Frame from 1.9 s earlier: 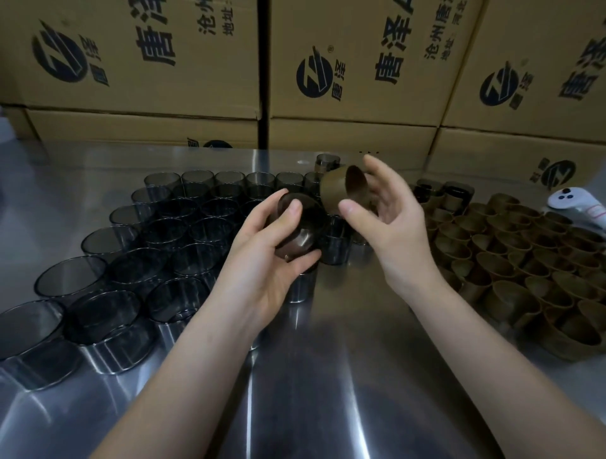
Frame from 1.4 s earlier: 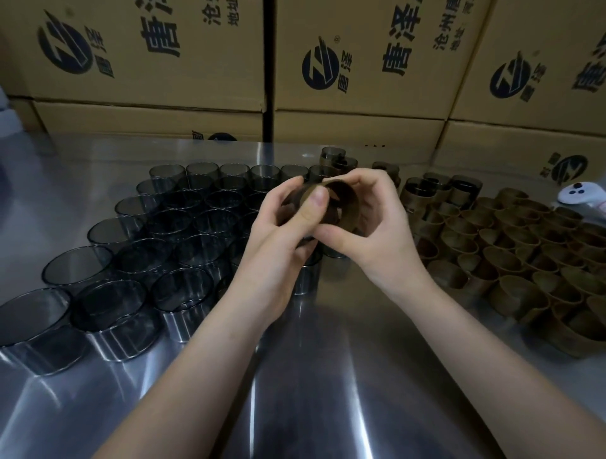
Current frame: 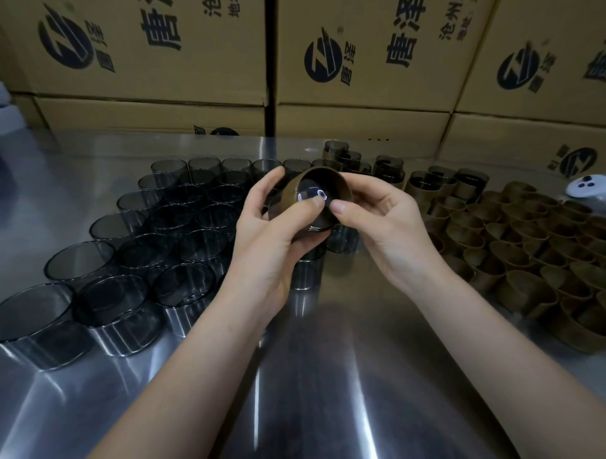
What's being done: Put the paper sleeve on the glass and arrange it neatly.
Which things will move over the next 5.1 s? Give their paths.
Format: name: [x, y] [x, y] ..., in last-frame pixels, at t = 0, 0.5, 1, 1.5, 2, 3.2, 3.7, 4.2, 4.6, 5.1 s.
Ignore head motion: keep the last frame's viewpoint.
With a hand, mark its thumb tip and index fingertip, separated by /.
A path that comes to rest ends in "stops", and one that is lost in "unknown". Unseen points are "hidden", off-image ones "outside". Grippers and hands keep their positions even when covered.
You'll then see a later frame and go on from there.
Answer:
smoky gray glass cup: [309, 204] [313, 199] [315, 198] [316, 200] [334, 210] [347, 253] [349, 255] [354, 242] [359, 237] [360, 234]
brown paper sleeve: [316, 197] [314, 192] [315, 196] [315, 198] [332, 209] [346, 242] [348, 245] [354, 242] [356, 236] [357, 235]
left hand: [319, 205]/[295, 171] [314, 186]/[298, 175] [297, 177]/[318, 179] [293, 177]/[307, 174] [322, 187]/[330, 183] [311, 181]/[323, 236] [320, 184]/[322, 239] [301, 172]/[345, 204] [386, 239]/[363, 205] [397, 243]/[351, 204]
right hand: [333, 207]/[328, 177] [340, 184]/[314, 181] [340, 191]/[320, 181] [344, 196]/[324, 183] [370, 176]/[327, 188] [354, 183]/[345, 214] [354, 175]/[342, 217] [398, 173]/[354, 198] [408, 184]/[367, 181] [403, 183]/[365, 193]

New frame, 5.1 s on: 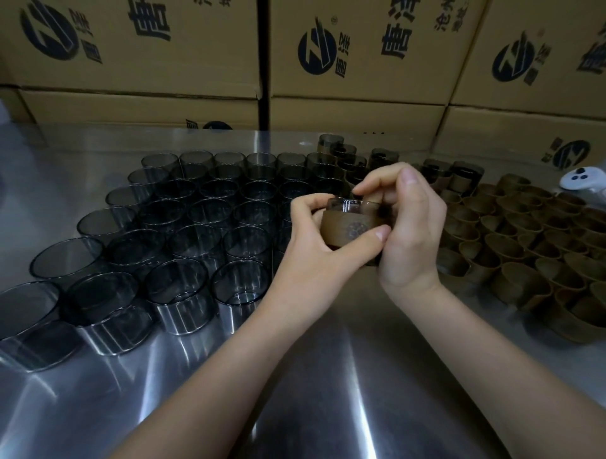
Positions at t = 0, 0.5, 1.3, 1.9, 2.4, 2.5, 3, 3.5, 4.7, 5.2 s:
smoky gray glass cup: [355, 227] [337, 211] [302, 215] [323, 203] [384, 214] [379, 215] [373, 213] [366, 208] [382, 198] [382, 198]
brown paper sleeve: [352, 229] [338, 212] [308, 221] [331, 210] [385, 218] [379, 219] [373, 219] hidden hidden hidden
smoky gray glass cup: hidden hidden [332, 209] [332, 209] [332, 209] [332, 209] [332, 209] [332, 209] [337, 212] [349, 206]
left hand: [392, 236]/[346, 198] [365, 242]/[329, 171] [302, 181]/[318, 180] [310, 178]/[316, 160] [349, 234]/[370, 236] [349, 233]/[370, 236] [364, 244]/[382, 248] [367, 249]/[383, 254] [356, 252]/[372, 256] [338, 232]/[342, 188]
right hand: [399, 175]/[360, 185] [354, 178]/[339, 197] [316, 210]/[296, 212] [340, 188]/[324, 205] [391, 187]/[394, 212] [383, 190]/[386, 214] [365, 196]/[365, 210] [366, 202]/[366, 206] [327, 223]/[337, 181] [349, 191]/[355, 170]

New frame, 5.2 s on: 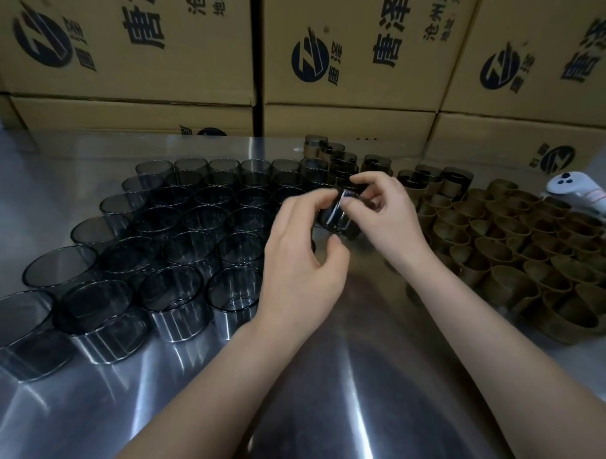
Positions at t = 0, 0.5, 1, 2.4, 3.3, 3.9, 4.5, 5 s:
smoky gray glass cup: [342, 212] [333, 205] [340, 205] [305, 207] [304, 225] [308, 221] [305, 216] [305, 212]
brown paper sleeve: hidden hidden hidden [408, 176] [329, 187] [328, 197] [319, 193] [318, 198]
left hand: [331, 238]/[335, 194] [352, 242]/[303, 164] [365, 235]/[321, 178] [340, 218]/[309, 177] [298, 183]/[319, 186] [322, 200]/[318, 183] [309, 203]/[315, 179] [314, 212]/[308, 182]
right hand: [342, 197]/[348, 176] [348, 174]/[318, 187] [372, 166]/[336, 195] [395, 171]/[411, 184] [336, 209]/[352, 208] [319, 222]/[331, 161] [325, 216]/[325, 159] [336, 210]/[331, 156]

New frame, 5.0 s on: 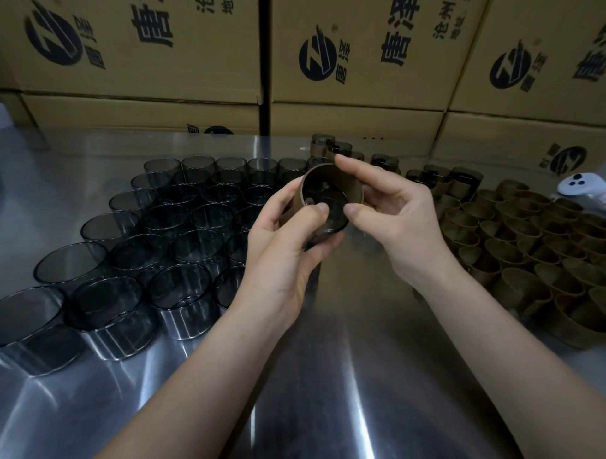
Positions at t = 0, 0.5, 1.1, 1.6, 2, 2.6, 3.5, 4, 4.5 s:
smoky gray glass cup: [317, 211] [315, 211] [323, 211] [324, 207] [325, 206] [339, 211] [344, 259] [345, 264] [344, 265]
brown paper sleeve: [329, 197] [329, 201] [329, 198] [328, 199] [327, 202] [335, 210] [344, 252] stops
left hand: [323, 211]/[317, 181] [330, 219]/[319, 185] [325, 209]/[315, 184] [323, 205]/[325, 189] [324, 209]/[328, 190] [326, 218]/[325, 177] [311, 192]/[328, 238] [314, 201]/[342, 234] [315, 200]/[348, 230]
right hand: [345, 209]/[341, 155] [353, 211]/[341, 161] [362, 175]/[342, 158] [356, 179]/[325, 182] [354, 181]/[325, 185] [368, 170]/[343, 186] [349, 194]/[333, 221] [347, 191]/[338, 228] [347, 180]/[334, 229]

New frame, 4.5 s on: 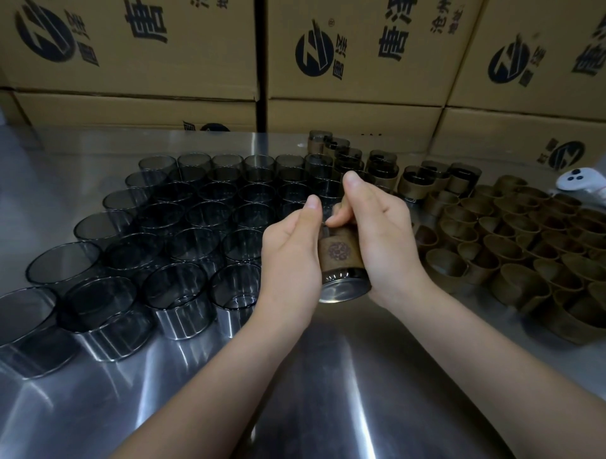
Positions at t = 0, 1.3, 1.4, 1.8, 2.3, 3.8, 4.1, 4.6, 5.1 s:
smoky gray glass cup: [342, 263] [326, 218] [326, 216] [327, 209] [324, 214] [333, 222] [330, 229] [341, 236] [338, 223]
brown paper sleeve: [341, 254] [328, 222] [328, 220] [327, 213] [325, 217] [335, 236] [325, 242] [344, 241] [342, 230]
left hand: [312, 197]/[345, 228] [311, 202]/[331, 192] [309, 201]/[328, 181] [303, 184]/[314, 173] [332, 189]/[320, 192] [356, 217]/[335, 198] [334, 203]/[318, 230] [315, 196]/[321, 230] [330, 196]/[327, 212]
right hand: [344, 176]/[331, 226] [342, 185]/[319, 177] [343, 185]/[324, 173] [345, 186]/[327, 172] [345, 189]/[319, 176] [347, 191]/[313, 209] [336, 200]/[309, 234] [336, 203]/[318, 231] [348, 177]/[303, 209]

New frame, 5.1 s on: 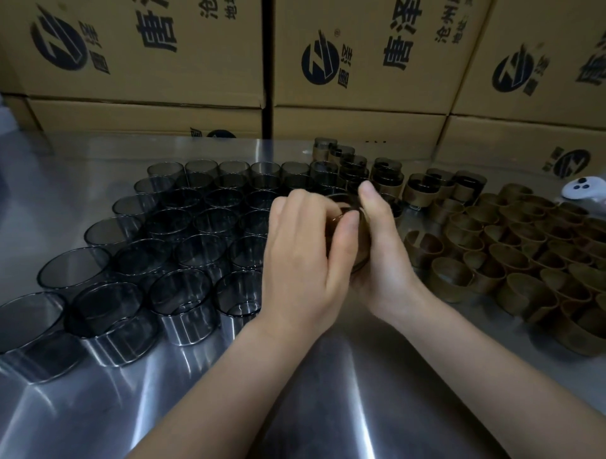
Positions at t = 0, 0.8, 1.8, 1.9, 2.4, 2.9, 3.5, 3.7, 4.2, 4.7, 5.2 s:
smoky gray glass cup: [345, 232] [375, 221] [377, 217] [377, 216] [377, 211] hidden hidden hidden hidden [380, 216] [380, 216]
brown paper sleeve: [348, 238] [370, 231] [373, 226] [372, 226] [373, 220] hidden hidden hidden hidden [379, 224] [379, 224]
smoky gray glass cup: [334, 206] [334, 206] [334, 206] [334, 206] [334, 206] [336, 215] [359, 225] [358, 213] [355, 213] hidden [328, 208]
left hand: [337, 206]/[334, 221] [381, 266]/[383, 273] [381, 279]/[383, 289] [380, 281]/[384, 290] [380, 281]/[383, 291] [373, 257]/[377, 268] [342, 238]/[353, 214] [342, 240]/[328, 190] [370, 242]/[322, 169] [371, 231]/[325, 176] [353, 214]/[307, 168]
right hand: [355, 186]/[310, 217] [353, 207]/[385, 204] [372, 207]/[397, 200] [374, 205]/[397, 202] [371, 209]/[389, 184] [338, 225]/[334, 197] [362, 198]/[362, 207] [376, 188]/[371, 204] [361, 197]/[338, 207] [391, 192]/[374, 190] [416, 232]/[391, 226]

